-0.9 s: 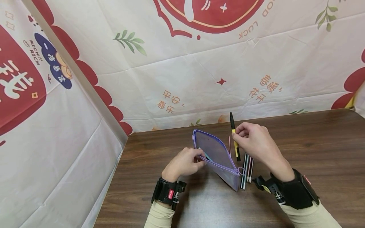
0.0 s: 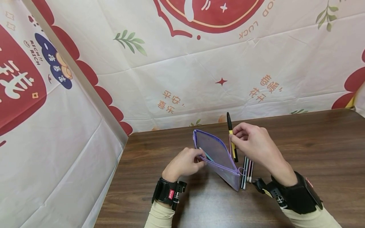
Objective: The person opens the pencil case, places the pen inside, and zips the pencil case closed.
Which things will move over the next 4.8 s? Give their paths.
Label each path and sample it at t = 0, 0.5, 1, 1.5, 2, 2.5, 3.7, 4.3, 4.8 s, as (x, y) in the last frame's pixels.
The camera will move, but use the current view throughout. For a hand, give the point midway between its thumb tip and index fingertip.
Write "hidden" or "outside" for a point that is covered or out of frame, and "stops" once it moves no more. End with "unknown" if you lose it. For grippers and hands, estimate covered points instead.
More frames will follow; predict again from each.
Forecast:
yellow and black pen: (232, 137) (230, 138) (228, 138) (226, 140) (224, 141) (224, 142) (222, 144) (221, 145) (220, 147)
right hand: (237, 136) (234, 137) (233, 138) (230, 140) (229, 141) (228, 142) (226, 144) stops

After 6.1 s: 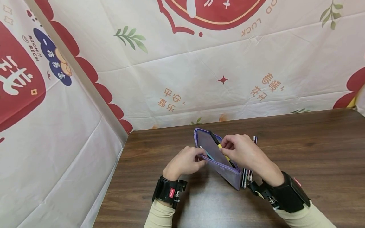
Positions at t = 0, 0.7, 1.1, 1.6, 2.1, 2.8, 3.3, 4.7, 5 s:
yellow and black pen: (222, 149) (222, 150) (221, 153) (221, 169) stops
right hand: (227, 150) (226, 150) (228, 149) (230, 148) (231, 148) (242, 146) (244, 148) (245, 153) (245, 155)

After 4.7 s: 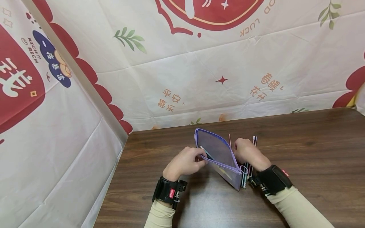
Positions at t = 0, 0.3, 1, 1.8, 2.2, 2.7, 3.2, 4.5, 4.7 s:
red striped pencil: (232, 150) (234, 151) (235, 153) (237, 145) (238, 141) (238, 136) (237, 131) (236, 126) (234, 126)
right hand: (245, 153) (245, 155) (244, 154) (242, 145) (243, 141) (244, 136) (245, 133) (242, 129) (240, 130)

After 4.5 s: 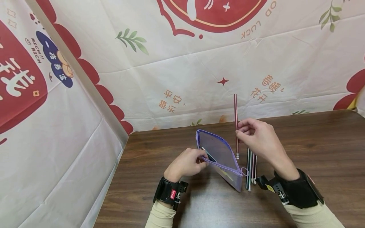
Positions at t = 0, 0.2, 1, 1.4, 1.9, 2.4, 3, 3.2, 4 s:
red striped pencil: (237, 127) (235, 127) (223, 138) (220, 140) (220, 142) (215, 149) (215, 160) stops
right hand: (243, 130) (241, 131) (230, 143) (229, 145) (227, 147) (227, 148) (231, 146) (233, 145) (250, 141)

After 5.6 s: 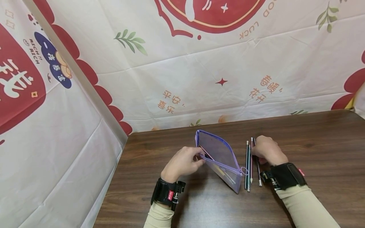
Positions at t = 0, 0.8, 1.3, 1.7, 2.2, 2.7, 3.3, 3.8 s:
dark blue striped pencil: hidden (258, 155) (256, 151) (254, 150) (252, 148) (252, 145) (251, 142) (248, 140)

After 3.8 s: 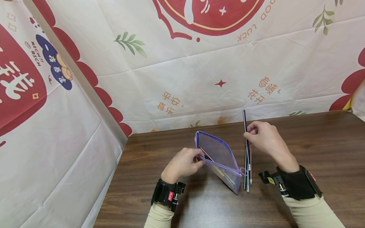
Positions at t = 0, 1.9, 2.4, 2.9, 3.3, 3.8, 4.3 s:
dark blue striped pencil: (247, 140) (248, 128) (246, 129) (240, 130) (237, 132) (230, 136) (225, 142)
right hand: (252, 133) (254, 123) (252, 123) (246, 125) (243, 127) (236, 132) (229, 140)

